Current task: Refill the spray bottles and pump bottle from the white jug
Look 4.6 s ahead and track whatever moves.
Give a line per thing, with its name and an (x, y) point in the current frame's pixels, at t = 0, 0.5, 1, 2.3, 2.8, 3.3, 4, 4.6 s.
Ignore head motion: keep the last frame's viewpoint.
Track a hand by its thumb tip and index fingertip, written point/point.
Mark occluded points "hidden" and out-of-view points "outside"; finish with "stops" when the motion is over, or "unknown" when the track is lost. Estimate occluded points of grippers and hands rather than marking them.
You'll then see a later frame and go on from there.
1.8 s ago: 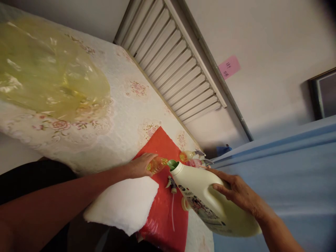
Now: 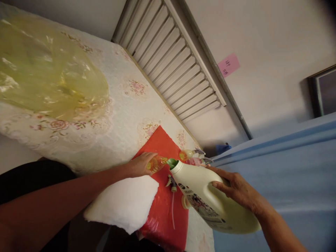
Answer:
white jug with green spout: (206, 194) (206, 194) (202, 197) (174, 143) stops
grey trigger spray head with tube: (171, 182) (171, 182) (171, 182) (171, 182) (173, 180) (184, 176) (215, 163) (175, 162)
right hand: (212, 181)/(205, 168) (211, 181)/(205, 167) (208, 185)/(201, 173) (179, 158)/(180, 154) (174, 181)/(176, 184) unknown

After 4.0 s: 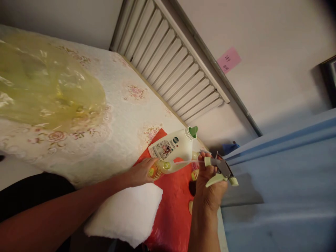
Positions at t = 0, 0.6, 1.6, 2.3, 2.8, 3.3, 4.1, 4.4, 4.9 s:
grey trigger spray head with tube: (220, 169) (177, 168) (173, 166) (171, 160) (173, 161) stops
right hand: (211, 162)/(217, 157) (172, 167)/(175, 158) (167, 170)/(169, 162) (164, 169)/(167, 162) (164, 168)/(168, 160) (164, 167)/(168, 163) (167, 166)/(167, 159) (163, 165)/(168, 162) (156, 174)/(161, 166)

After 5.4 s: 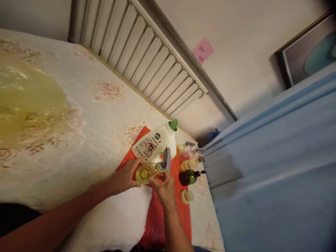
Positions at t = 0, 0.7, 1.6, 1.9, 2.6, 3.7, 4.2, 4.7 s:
white jug with green spout: (156, 143) (156, 143) (156, 143) (156, 143) (158, 147) (153, 161) stops
yellow translucent spray bottle: (146, 173) (178, 167) (175, 159) (177, 159) stops
grey trigger spray head with tube: (165, 161) (195, 155) (188, 147) stops
left hand: (139, 182)/(144, 158) (137, 177)/(142, 160) (134, 180)/(141, 171) (129, 186)/(135, 179) (127, 195)/(130, 192) (128, 195)/(130, 193) (128, 194)/(131, 191) (128, 193)/(131, 188)
right hand: (149, 177)/(153, 168) (182, 165)/(185, 164) (180, 158)/(184, 156) (180, 161)/(181, 158) (166, 156)/(166, 156) (165, 172)/(163, 166) (167, 177)/(167, 167) (160, 228)/(157, 221)

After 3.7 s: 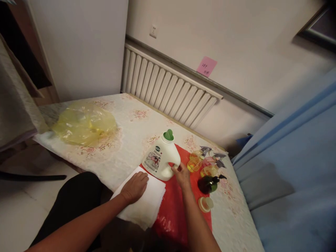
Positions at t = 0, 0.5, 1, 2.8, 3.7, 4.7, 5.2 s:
left hand: (146, 183)/(148, 182) (146, 182)/(149, 181) (147, 181)/(149, 179) (163, 194)/(169, 179) (164, 193)/(169, 179) (163, 195)/(169, 181) (155, 183)/(155, 182)
right hand: (173, 167)/(172, 164) (175, 172)/(176, 165) (169, 216)/(168, 210) (185, 216)/(195, 199) (185, 215)/(195, 200) (184, 215)/(192, 199) (200, 211)/(198, 202)

